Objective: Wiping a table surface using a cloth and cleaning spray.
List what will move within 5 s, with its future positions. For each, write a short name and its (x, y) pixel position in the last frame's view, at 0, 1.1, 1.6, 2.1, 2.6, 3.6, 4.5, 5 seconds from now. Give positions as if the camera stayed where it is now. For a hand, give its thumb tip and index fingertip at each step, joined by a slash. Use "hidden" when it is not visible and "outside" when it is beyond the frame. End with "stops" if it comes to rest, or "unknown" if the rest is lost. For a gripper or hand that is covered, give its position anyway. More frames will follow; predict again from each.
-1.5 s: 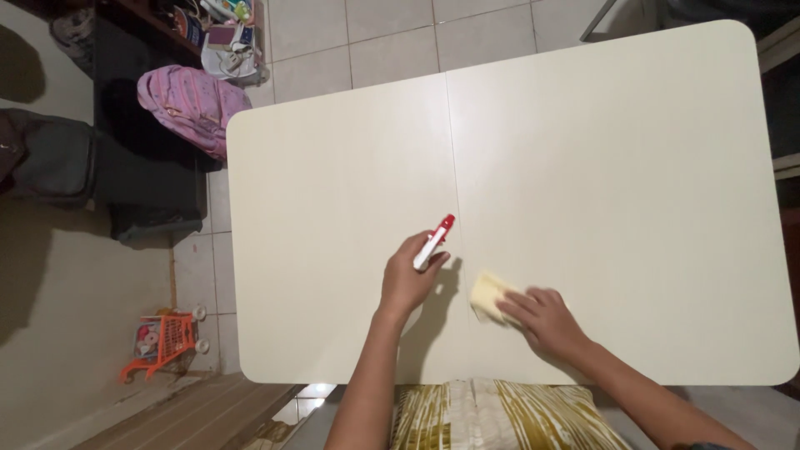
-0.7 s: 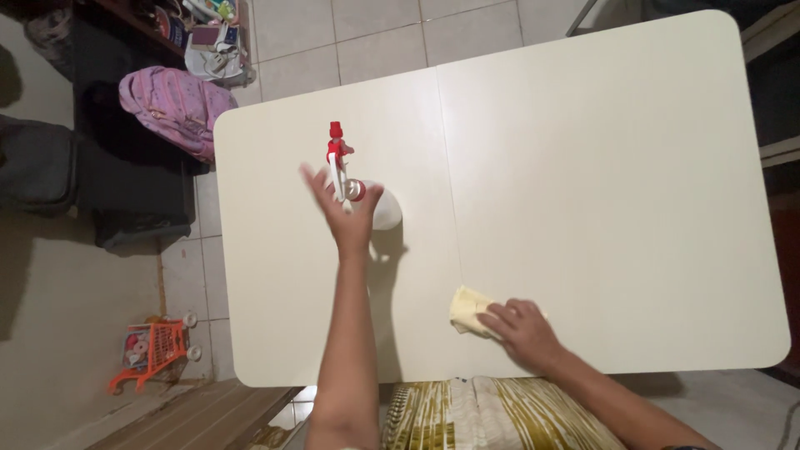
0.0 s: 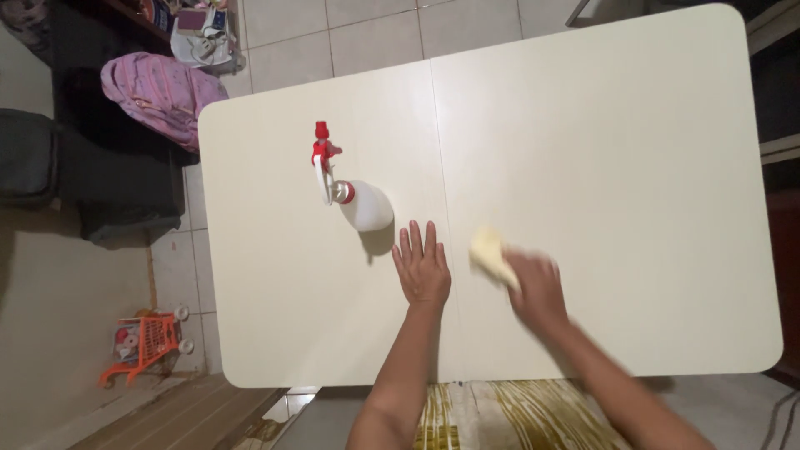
pale yellow cloth: (492, 259) (528, 291) (561, 44) (459, 259) (602, 233) (506, 322) (596, 283) (450, 254)
left hand: (439, 245)/(429, 221) (439, 249)/(430, 225) (440, 248)/(432, 224) (422, 253)/(410, 233) (425, 293)/(418, 269) (417, 312)/(413, 286) (417, 313)/(412, 286) (410, 312)/(405, 287)
right hand: (512, 279)/(505, 254) (545, 314)/(546, 287) (566, 77)/(577, 44) (481, 281)/(471, 258) (596, 253)/(617, 242) (516, 338)/(523, 325) (589, 305)/(621, 291) (459, 280)/(467, 251)

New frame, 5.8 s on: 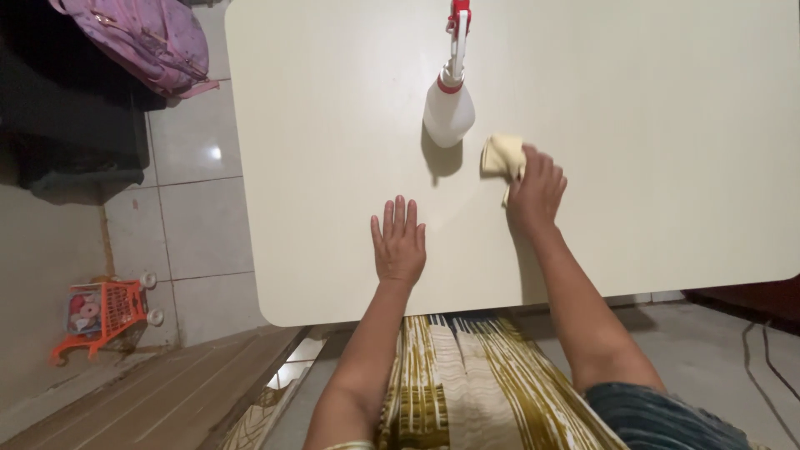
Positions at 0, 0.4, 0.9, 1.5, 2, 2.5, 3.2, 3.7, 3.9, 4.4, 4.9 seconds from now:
pale yellow cloth: (504, 159) (453, 282) (485, 166) (480, 153) (454, 268) (472, 275) (527, 222) (617, 144) (584, 192) (630, 99) (751, 4)
left hand: (423, 227)/(411, 201) (421, 226)/(409, 201) (418, 226)/(407, 203) (420, 227)/(408, 203) (421, 229)/(411, 204) (423, 228)/(412, 202) (509, 196)/(500, 171) (538, 191)/(531, 163) stops
right hand: (514, 182)/(519, 149) (475, 303)/(474, 275) (494, 195)/(502, 161) (492, 179)/(493, 145) (478, 283)/(469, 257) (492, 299)/(489, 273) (544, 250)/(544, 222) (634, 167)/(632, 162) (606, 206)/(606, 185) (643, 122)/(651, 106) (741, 35)/(777, 1)

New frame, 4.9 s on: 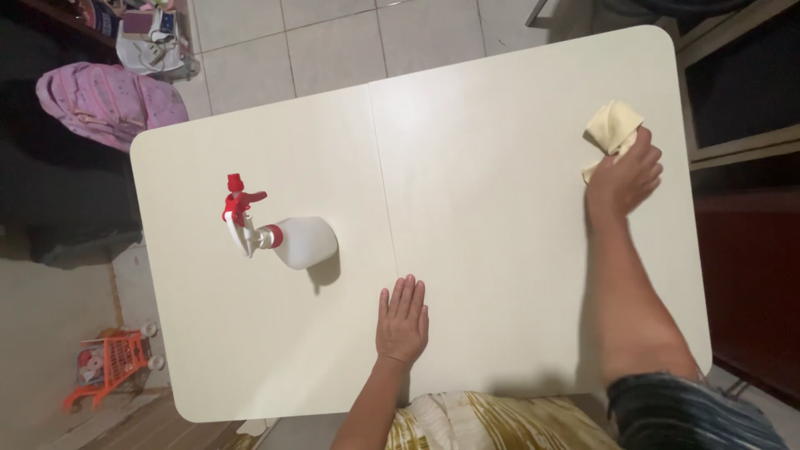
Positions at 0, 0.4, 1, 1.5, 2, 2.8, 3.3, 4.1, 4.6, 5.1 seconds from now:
pale yellow cloth: (612, 130) (401, 249) (387, 225) (478, 185) (278, 305) (268, 249) (296, 367) (300, 267) (293, 237) (358, 389)
left hand: (424, 308)/(419, 283) (422, 310)/(415, 285) (423, 314)/(414, 287) (412, 323)/(410, 299) (265, 341)/(255, 323) (263, 342)/(246, 320) (300, 398)/(302, 351) (290, 277)/(295, 260) (282, 256)/(291, 229) (335, 396)/(370, 390)
right hand: (609, 157)/(634, 129) (430, 253)/(418, 239) (410, 241)/(400, 221) (477, 211)/(493, 187) (304, 315)/(289, 292) (289, 263)/(280, 235) (373, 311)/(387, 284) (395, 298)/(417, 277) stops

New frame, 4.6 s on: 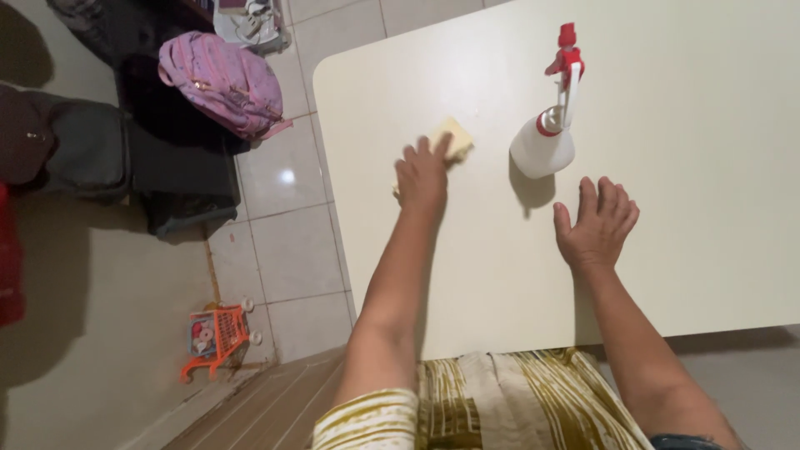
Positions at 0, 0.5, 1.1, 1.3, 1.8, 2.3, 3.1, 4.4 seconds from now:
pale yellow cloth: (448, 144) (514, 304) (513, 306) (501, 263) (511, 271) (475, 157) (473, 154) (483, 225)
left hand: (438, 164)/(444, 136) (489, 311)/(527, 305) (493, 319)/(522, 306) (482, 276)/(506, 256) (492, 285)/(520, 268) (463, 181)/(481, 151) (464, 181)/(478, 155) (470, 239)/(490, 218)

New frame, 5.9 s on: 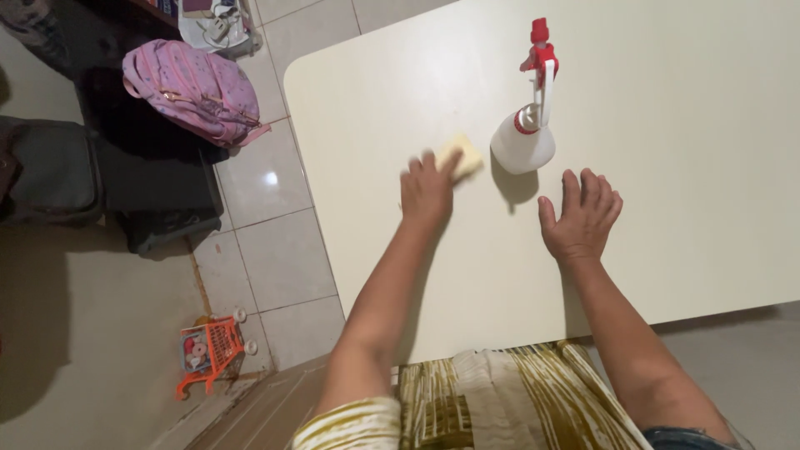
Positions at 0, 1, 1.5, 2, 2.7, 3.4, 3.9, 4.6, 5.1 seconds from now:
pale yellow cloth: (456, 160) (452, 201) (449, 152) (474, 289) (489, 302) (499, 290) (464, 156) (429, 144) (462, 242)
left hand: (450, 179)/(460, 153) (438, 218)/(452, 194) (439, 177)/(454, 147) (452, 300)/(484, 289) (469, 310)/(502, 298) (476, 300)/(510, 286) (450, 178)/(468, 150) (421, 169)/(430, 138) (450, 258)/(468, 237)

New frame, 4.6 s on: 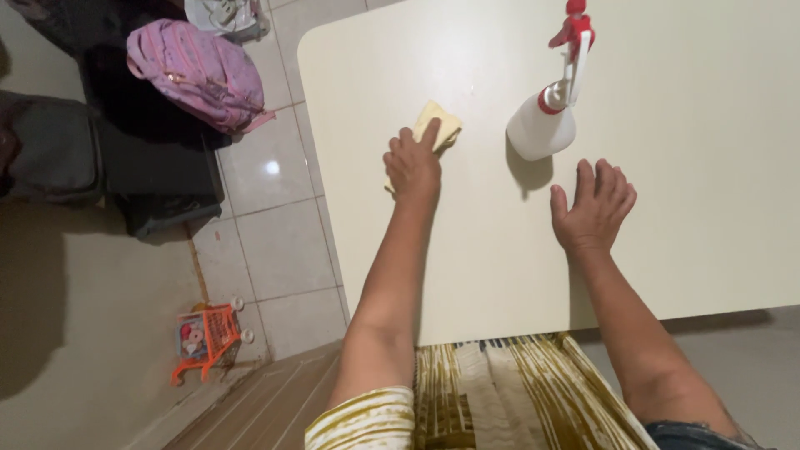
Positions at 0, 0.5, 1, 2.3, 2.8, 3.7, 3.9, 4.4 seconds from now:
white spray bottle with red nozzle: (548, 112) (548, 112) (548, 112) (506, 145) (552, 243) (533, 245) (525, 255) (523, 262)
pale yellow cloth: (434, 129) (464, 229) (468, 256) (408, 166) (410, 178) stops
left hand: (425, 154)/(436, 123) (451, 244)/(470, 224) (450, 271)/(477, 252) (405, 193)/(408, 161) (401, 205)/(410, 171) stops
right hand: (556, 190)/(585, 164) (555, 189)/(584, 165) (558, 191)/(585, 165) (504, 119)/(515, 100) (527, 217)/(535, 168) (501, 223)/(508, 180) (491, 235)/(500, 185) (480, 228)/(488, 197)

